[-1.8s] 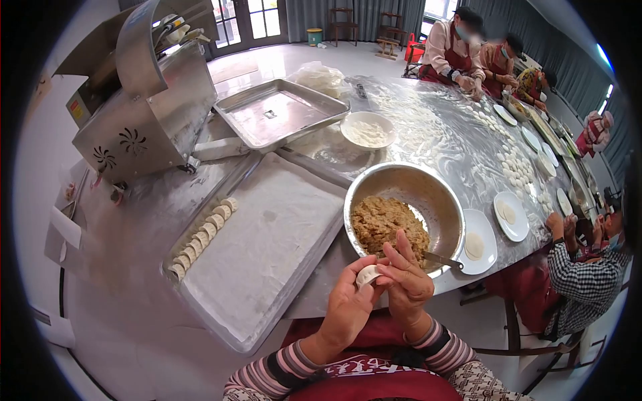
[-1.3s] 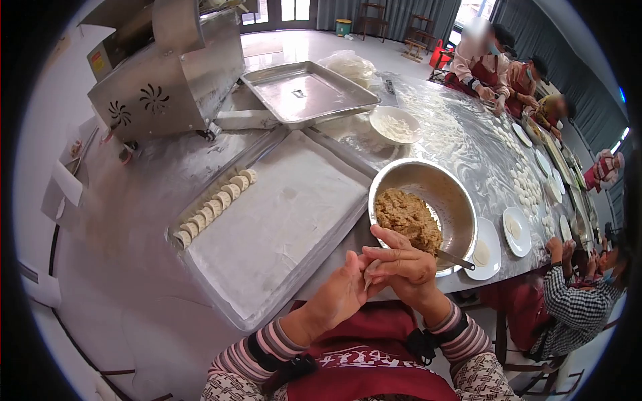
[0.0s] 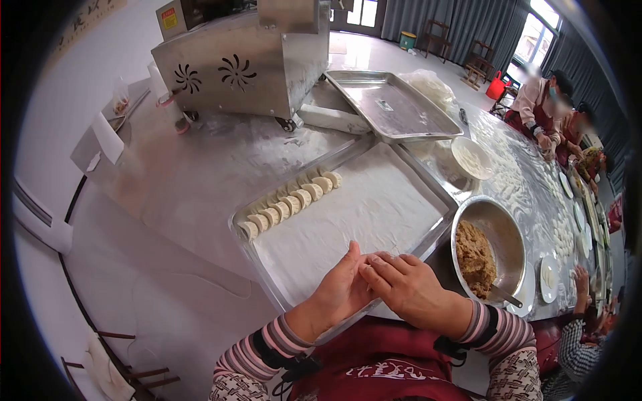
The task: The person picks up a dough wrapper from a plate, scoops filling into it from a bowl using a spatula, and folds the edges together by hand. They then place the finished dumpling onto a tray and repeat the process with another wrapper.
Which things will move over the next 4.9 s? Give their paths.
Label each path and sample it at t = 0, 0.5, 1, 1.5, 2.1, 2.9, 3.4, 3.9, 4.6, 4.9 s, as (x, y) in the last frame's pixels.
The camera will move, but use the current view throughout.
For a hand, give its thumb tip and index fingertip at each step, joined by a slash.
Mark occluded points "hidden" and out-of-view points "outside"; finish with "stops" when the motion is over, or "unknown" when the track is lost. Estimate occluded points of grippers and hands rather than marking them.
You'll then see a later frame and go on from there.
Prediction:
folded dumpling: hidden (371, 186) (345, 172) stops
round dough wrapper: (521, 292) (521, 292) (521, 292) (521, 292) (521, 292) (521, 292) (521, 292) (518, 290) (521, 272) (495, 274)
left hand: (353, 241)/(393, 256) (318, 244)/(344, 249) (306, 250)/(321, 248) (309, 250)/(322, 246) (320, 270)/(329, 262) (427, 307)/(429, 295) (487, 305)/(484, 297) (485, 304)/(479, 297) (513, 267)/(516, 276) (501, 274)/(503, 268)
right hand: (384, 291)/(368, 267) (366, 186)/(367, 183) (347, 170)/(349, 169) (342, 171)/(345, 170) (387, 208)/(388, 192) (547, 325)/(548, 319) (531, 313)/(533, 312) (526, 288)/(528, 289) (523, 286)/(533, 273) (512, 284)/(518, 274)

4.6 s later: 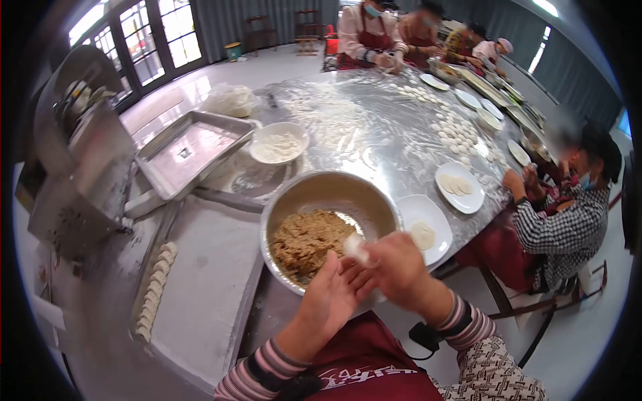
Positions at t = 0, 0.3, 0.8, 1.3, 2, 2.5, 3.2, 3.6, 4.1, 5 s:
round dough wrapper: (357, 249) (329, 265) (326, 280) (326, 285) (279, 299) (297, 312) (293, 313) (308, 280) (315, 267) (321, 280)
flat metal spatula: hidden hidden hidden hidden (363, 260) (353, 277) (352, 268) (358, 254) (339, 290) (360, 265)
left hand: (333, 254)/(360, 251) (328, 267)/(335, 253) (324, 271)/(328, 269) (329, 278)/(332, 271) (281, 294)/(280, 285) (296, 308)/(300, 299) (290, 307)/(298, 300) (276, 266)/(306, 259) (276, 256)/(310, 244) (286, 262)/(324, 259)
right hand: (374, 260)/(369, 244) (357, 267)/(356, 251) (332, 270)/(335, 266) (339, 279)/(340, 269) (371, 259)/(372, 254) (356, 278)/(356, 272) (369, 253)/(363, 258) (389, 246)/(379, 246) (361, 324)/(358, 316) (388, 246)/(381, 247)

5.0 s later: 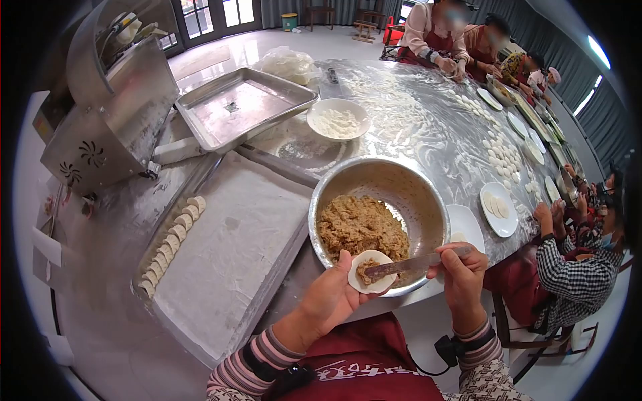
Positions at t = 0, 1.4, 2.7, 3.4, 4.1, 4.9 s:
flat metal spatula: (411, 264) (411, 254) (418, 229) (406, 263) (409, 257) (412, 252)
left hand: (342, 246)/(379, 251) (334, 249)/(373, 252) (326, 249)/(363, 249) (333, 254)/(370, 253) (329, 252)/(371, 257) (325, 253)/(366, 254)
right hand: (447, 251)/(438, 251) (448, 238)/(439, 241) (445, 219)/(441, 221) (442, 245)/(433, 247) (451, 240)/(442, 243) (449, 241)/(441, 244)

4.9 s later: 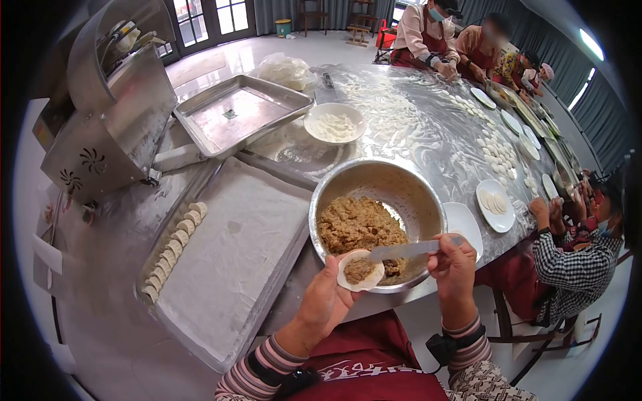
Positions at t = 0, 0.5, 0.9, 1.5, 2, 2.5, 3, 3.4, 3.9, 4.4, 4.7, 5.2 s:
round dough wrapper: (360, 270) (346, 267) (359, 279) (355, 290) (362, 293) (361, 296) (359, 296) (357, 299) (359, 293) (359, 292) (360, 291) (362, 296)
flat metal spatula: (410, 249) (422, 243) (411, 250) (389, 263) (370, 273) stops
left hand: (327, 251)/(366, 251) (313, 253)/(348, 249) (323, 259)/(363, 257) (364, 301)/(355, 264) (367, 302)/(365, 277) (370, 303)/(367, 280) (364, 303)/(364, 283) (367, 304)/(363, 282) (363, 300)/(359, 277) (363, 299)/(358, 276) (360, 299)/(357, 278) (363, 304)/(365, 280)
right hand: (446, 237)/(438, 239) (445, 250)/(445, 248) (408, 274)/(414, 264) (386, 288)/(398, 268) (375, 298)/(378, 281) (377, 297)/(381, 288) (375, 294)/(376, 286) (374, 298)/(376, 289) (374, 295)/(377, 285) (375, 295)/(380, 288) (372, 296)/(376, 279) (372, 299)/(376, 293)

